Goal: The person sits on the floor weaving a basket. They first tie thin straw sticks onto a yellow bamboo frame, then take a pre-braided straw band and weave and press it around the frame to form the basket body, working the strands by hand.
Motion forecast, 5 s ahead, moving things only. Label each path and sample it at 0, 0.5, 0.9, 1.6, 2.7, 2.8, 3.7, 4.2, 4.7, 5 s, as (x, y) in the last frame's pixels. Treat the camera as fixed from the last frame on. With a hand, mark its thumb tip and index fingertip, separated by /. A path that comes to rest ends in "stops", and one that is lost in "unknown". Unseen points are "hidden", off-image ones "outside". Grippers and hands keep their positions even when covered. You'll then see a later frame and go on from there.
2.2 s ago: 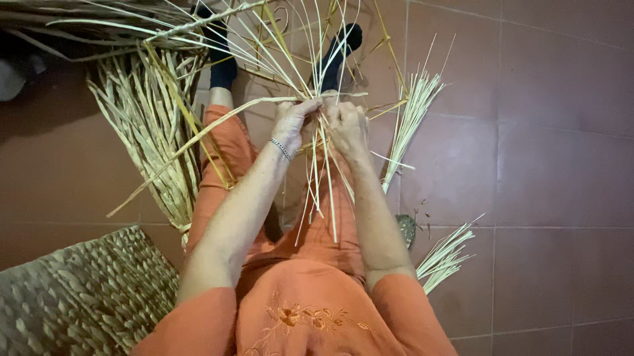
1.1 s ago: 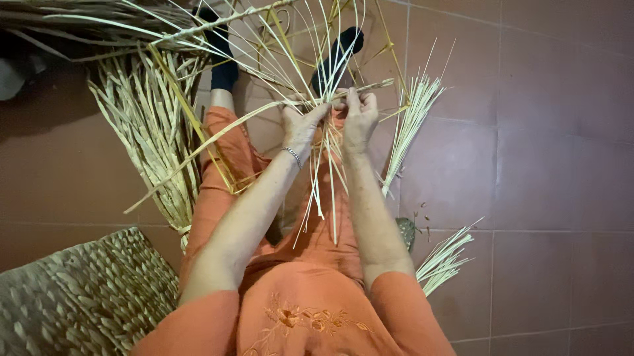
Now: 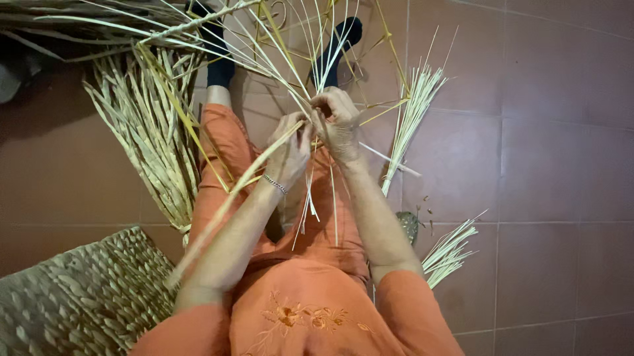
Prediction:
yellow frame with tied straw sticks: (297, 84) (301, 80) (299, 80) (300, 83) (297, 91) (299, 90) (301, 80) (389, 79) (512, 197) (532, 220)
flat straw tying strip: (253, 170) (328, 93) (318, 99) (320, 105) (314, 110) (314, 107) (308, 106) (389, 100) (510, 184) (529, 210)
left hand: (308, 126)/(303, 116) (316, 92)/(310, 87) (309, 107)/(311, 93) (314, 106)/(313, 101) (299, 125)/(296, 128) (286, 130)/(287, 124) (190, 145)/(193, 141) (215, 77)/(220, 65) (174, 97)/(178, 103) (205, 104)/(208, 108)
right hand: (313, 108)/(316, 103) (321, 114)/(322, 103) (325, 96)/(330, 86) (323, 102)/(324, 108) (339, 90)/(341, 82) (357, 96)/(359, 82) (414, 95)/(408, 87) (484, 178)/(468, 172) (520, 273)/(513, 260) (537, 284)/(532, 271)

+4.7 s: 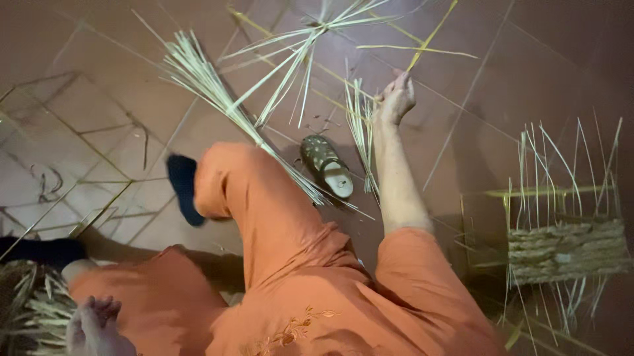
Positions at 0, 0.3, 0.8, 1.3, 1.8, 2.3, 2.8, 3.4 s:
yellow frame with tied straw sticks: (332, 35) (367, 23) (292, 45) hidden hidden hidden (289, 60) (289, 60)
flat straw tying strip: (320, 28) (357, 20) hidden hidden hidden hidden hidden hidden
small bunch of thin straw sticks: (363, 138) (363, 138) (363, 138) (363, 138) (387, 181) (395, 184) (392, 187) (381, 179)
left hand: (84, 306)/(94, 303) (108, 279)/(115, 276) (105, 260)/(114, 258) (63, 282)/(72, 276) (58, 239)/(69, 234) (61, 243)/(69, 239) (54, 245)/(60, 242) (55, 224)/(63, 223)
right hand: (411, 65)/(397, 63) (431, 53)/(419, 49) (292, 23)/(288, 31) (355, 140)/(354, 138) (359, 177)/(376, 169) (386, 181)/(387, 176) (387, 186)/(391, 179) (456, 207)/(463, 209)

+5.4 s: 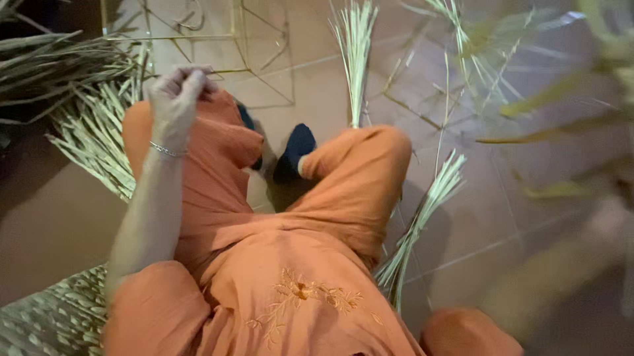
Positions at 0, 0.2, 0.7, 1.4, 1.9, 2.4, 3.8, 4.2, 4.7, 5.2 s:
partly woven basket on yellow frame: (599, 69) (509, 1) outside outside outside (213, 1) (239, 82) (231, 58) (205, 34) (194, 42)
bare yellow box frame: (183, 35) (183, 35) (183, 35) (183, 35) (215, 55) (251, 81) hidden hidden hidden hidden
left hand: (199, 73)/(208, 71) (225, 89)/(237, 92) (128, 28)/(113, 11) (79, 29)/(60, 4) (90, 39)/(76, 31) (145, 68)/(132, 55) (137, 118)/(129, 111) (151, 98)/(152, 95) (88, 82)/(75, 69) (34, 80)/(63, 99)
right hand: outside (535, 70)/(543, 49) (195, 29)/(197, 8) (136, 69)/(147, 43) (237, 38)/(239, 35) (290, 62)/(288, 61) (372, 52)/(377, 26) (333, 29)/(340, 12) outside (308, 23)/(313, 6)

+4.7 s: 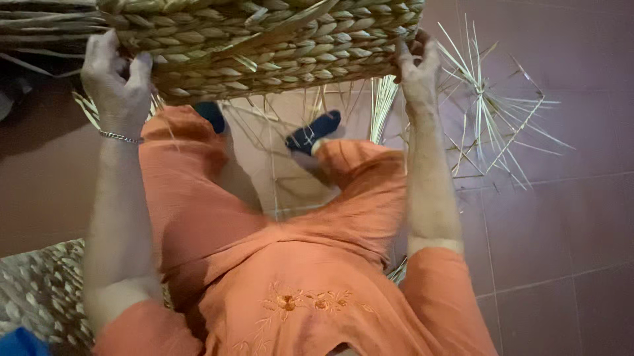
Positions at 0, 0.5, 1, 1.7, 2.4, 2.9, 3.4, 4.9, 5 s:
partly woven basket on yellow frame: (267, 44) (253, 49) (282, 139) (272, 135) (272, 128) (267, 135) (300, 147) (269, 128) (269, 128)
tied bundle of thick dried stalks: (94, 109) (94, 109) (94, 109) (94, 109) (94, 109) (94, 109) (94, 109) (154, 140) (149, 140)
left hand: (142, 57)/(135, 42) (92, 42)/(107, 64) (169, 125)/(181, 145) (161, 133)/(160, 138) (262, 134)/(254, 135) (214, 122)/(209, 131) (206, 213)/(162, 214) (182, 163)/(180, 156) (170, 159)/(160, 151)
right hand: (398, 45)/(407, 32) (355, 58)/(362, 44) (373, 157)/(381, 145) (379, 157)/(387, 144) (325, 103)/(327, 102) (345, 105)/(346, 101) (376, 102)/(377, 97) (261, 115)/(242, 122) (259, 110)/(242, 111)

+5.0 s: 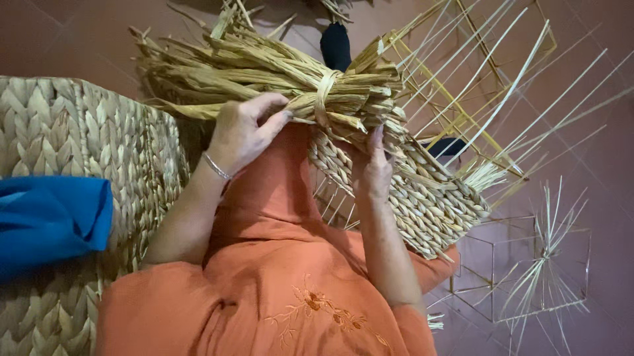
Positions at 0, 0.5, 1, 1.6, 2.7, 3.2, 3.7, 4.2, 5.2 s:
partly woven basket on yellow frame: (416, 186) (416, 186) (416, 186) (416, 186) (431, 175) (431, 171) (413, 168) (415, 170) (408, 168)
tied bundle of thick dried stalks: (277, 79) (297, 75) (231, 34) (263, 76) stops
long dried weaving strand: (233, 111) (216, 62) (246, 96) (320, 137) (315, 112) (313, 111) (323, 103) (325, 106) (311, 99)
left hand: (286, 112)/(285, 100) (203, 68)/(205, 67) (275, 106)/(276, 92) (336, 146)/(340, 141) (400, 155)/(399, 150) (408, 170)/(414, 167) (377, 171)/(384, 158) (318, 144)/(315, 135) (378, 143)/(383, 144)
right hand: (381, 132)/(362, 117) (404, 115)/(387, 102) (282, 64)/(341, 32) (405, 167)/(404, 167) (421, 169)/(429, 166) (419, 183)/(428, 184) (419, 167)/(438, 158) (417, 169)/(417, 160) (415, 167)/(416, 161)

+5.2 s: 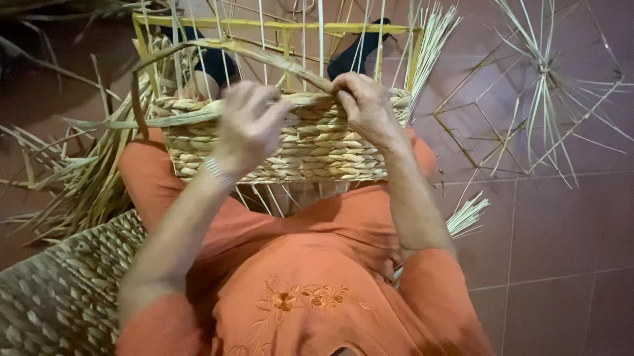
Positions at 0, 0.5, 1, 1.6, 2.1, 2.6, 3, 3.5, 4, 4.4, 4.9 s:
long dried weaving strand: (193, 116) (192, 122) (192, 138) (192, 147) (213, 142) (207, 144) (190, 147) (168, 83) (242, 24) (288, 16) (192, 56)
left hand: (280, 106)/(285, 104) (314, 60)/(316, 70) (313, 97)/(315, 80) (261, 110)/(257, 108) (205, 125)/(205, 124) (108, 106)/(90, 88) (250, 141)/(249, 133) (244, 88)/(245, 84) (301, 104)/(295, 103) (308, 69)/(314, 62) (295, 108)/(301, 96)
right hand: (340, 94)/(336, 88) (342, 86)/(340, 82) (330, 90)/(326, 86) (335, 77)/(335, 79) (326, 82)/(334, 82) (331, 82)/(341, 56) (328, 88)/(320, 77) (328, 98)/(323, 90) (333, 85)/(327, 80) (335, 88)/(327, 77) (316, 91)/(313, 88)

